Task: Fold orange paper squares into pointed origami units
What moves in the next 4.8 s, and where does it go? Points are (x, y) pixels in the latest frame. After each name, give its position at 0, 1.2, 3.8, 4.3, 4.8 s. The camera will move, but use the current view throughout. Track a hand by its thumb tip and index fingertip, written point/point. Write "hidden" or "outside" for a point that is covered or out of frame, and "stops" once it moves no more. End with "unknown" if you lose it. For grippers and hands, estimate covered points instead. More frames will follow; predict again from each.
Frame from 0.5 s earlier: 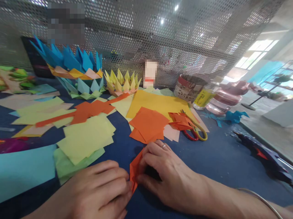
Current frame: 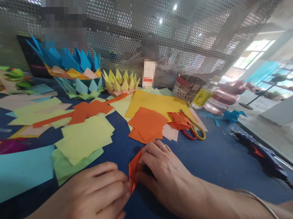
orange paper square: (148, 123) (148, 123) (148, 124) (147, 129) (133, 166)
left hand: (131, 194)/(132, 200) (128, 195)/(126, 203) (125, 170)/(134, 173) (119, 157)/(123, 133) (125, 158)/(125, 164)
right hand: (134, 174)/(141, 176) (139, 163)/(141, 163) (147, 141)/(148, 136) (149, 144)/(147, 146) (140, 183)/(139, 147)

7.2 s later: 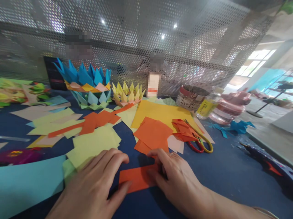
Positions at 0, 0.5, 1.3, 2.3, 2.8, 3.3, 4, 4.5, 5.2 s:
orange paper square: (137, 178) (140, 177) (140, 178) (140, 179) (145, 184) (144, 183) (142, 183) (140, 190) (145, 195)
left hand: (123, 174)/(127, 166) outside/(140, 188) (121, 199)/(134, 197) (105, 194)/(123, 205) (127, 181)/(136, 179) (129, 188)/(142, 193) (126, 169)/(132, 176) (129, 186)/(141, 174) outside/(146, 213)
right hand: (156, 169)/(148, 159) (158, 169)/(150, 158) (157, 183)/(150, 159) (166, 181)/(154, 166) (151, 176)/(152, 150) (147, 208)/(146, 164) (156, 168)/(146, 165) (158, 175)/(146, 188) (159, 174)/(150, 187)

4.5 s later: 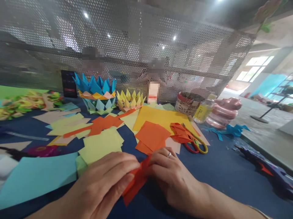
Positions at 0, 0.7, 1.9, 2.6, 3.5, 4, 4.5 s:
orange paper square: (139, 179) (143, 184) (138, 179) (138, 177) (138, 179) (138, 183) (139, 187)
left hand: (130, 174)/(140, 165) (142, 198)/(143, 198) unknown
right hand: (155, 170)/(144, 180) (156, 169)/(148, 180) (143, 192)/(152, 193) (143, 194)/(150, 189) (157, 184)/(151, 183) (159, 187)/(151, 187) (141, 199)/(148, 191)

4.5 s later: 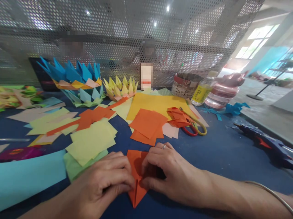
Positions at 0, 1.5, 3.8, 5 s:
orange paper square: (137, 175) (135, 173) (140, 165) (136, 158)
left hand: (128, 178)/(131, 193) (126, 195)/(135, 196) unknown
right hand: (140, 186)/(147, 178) (140, 184)/(147, 177) (162, 156)/(146, 161) (148, 165)/(146, 170)

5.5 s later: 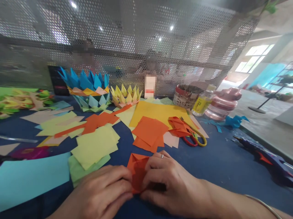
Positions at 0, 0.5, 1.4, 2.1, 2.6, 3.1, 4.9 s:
left hand: (128, 186)/(132, 190) (134, 180)/(134, 187) (138, 171)/(134, 181) (134, 175)/(142, 182) unknown
right hand: (141, 190)/(145, 193) (149, 180)/(146, 178) (147, 187)/(147, 177) (154, 181)/(144, 195) (157, 183)/(148, 200) (162, 181)/(157, 199) (142, 181)/(151, 178)

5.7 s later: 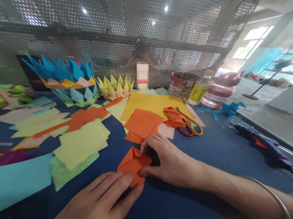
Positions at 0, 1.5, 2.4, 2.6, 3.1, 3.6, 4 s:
left hand: (128, 196)/(140, 184) (114, 158)/(138, 152) (119, 163)/(133, 159) (119, 166)/(132, 164) (120, 176)/(129, 181) (127, 185)/(132, 187) (130, 187)/(135, 182)
right hand: (139, 174)/(143, 157) (148, 146)/(143, 150) (151, 154)/(144, 166) (151, 153)/(142, 162) (143, 166)/(142, 180) (146, 169)/(143, 187) (147, 165)/(146, 176)

